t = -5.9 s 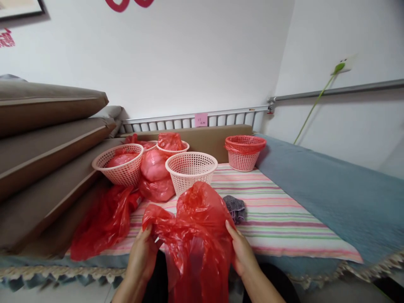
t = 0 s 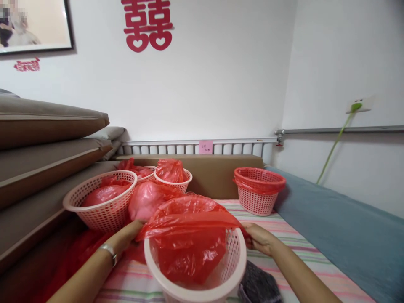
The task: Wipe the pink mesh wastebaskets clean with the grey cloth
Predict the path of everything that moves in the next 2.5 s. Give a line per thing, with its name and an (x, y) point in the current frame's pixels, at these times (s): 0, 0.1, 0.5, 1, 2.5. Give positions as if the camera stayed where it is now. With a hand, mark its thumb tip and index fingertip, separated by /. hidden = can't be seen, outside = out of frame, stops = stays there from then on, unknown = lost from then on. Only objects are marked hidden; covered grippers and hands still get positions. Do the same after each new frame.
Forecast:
red plastic bag: (191, 231) (193, 231) (196, 235) (192, 237) (194, 259)
left hand: (151, 220)/(150, 222) (150, 221)/(150, 217) (165, 236)/(179, 215) (160, 226)/(167, 223) (186, 300)/outside
right hand: (237, 231)/(236, 230) (241, 235)/(237, 231) (224, 235)/(215, 211) (233, 234)/(216, 219) outside

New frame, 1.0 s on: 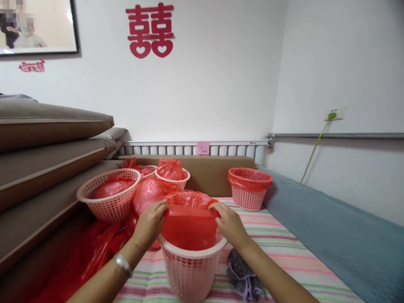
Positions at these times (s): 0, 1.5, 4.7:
red plastic bag: (190, 221) (191, 235) (290, 192)
pink mesh wastebasket: (192, 252) (189, 247) (281, 211)
left hand: (164, 212)/(170, 210) (185, 263)/(185, 269) unknown
right hand: (222, 218)/(209, 207) (237, 283)/(231, 278) (312, 209)/(305, 207)

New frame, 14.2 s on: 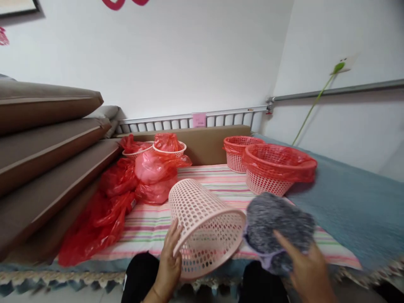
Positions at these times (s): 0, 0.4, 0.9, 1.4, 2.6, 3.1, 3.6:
pink mesh wastebasket: (203, 226) (198, 214) (213, 202) (211, 199) hidden (203, 199) (201, 194)
grey cloth: (278, 229) (208, 226) (211, 200) hidden hidden (196, 223) hidden
left hand: (177, 243)/(177, 222) (174, 234)/(174, 225) (187, 210)/(191, 206) (191, 213)/(194, 202) unknown
right hand: (270, 245)/(271, 227) (218, 237)/(213, 220) (211, 199)/(211, 195) (205, 195)/(204, 196) (204, 195)/(205, 192) (198, 225)/(199, 216) (194, 195)/(197, 194)

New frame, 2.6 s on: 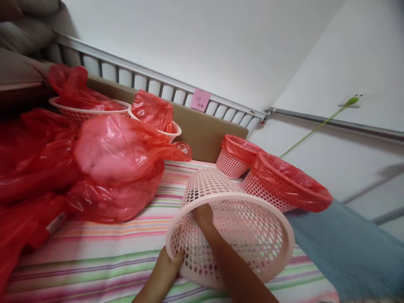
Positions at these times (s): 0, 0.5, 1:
pink mesh wastebasket: hidden (223, 238) (220, 227)
right hand: (196, 206)/(196, 200) (191, 267)/(192, 247) (184, 208)/(186, 204)

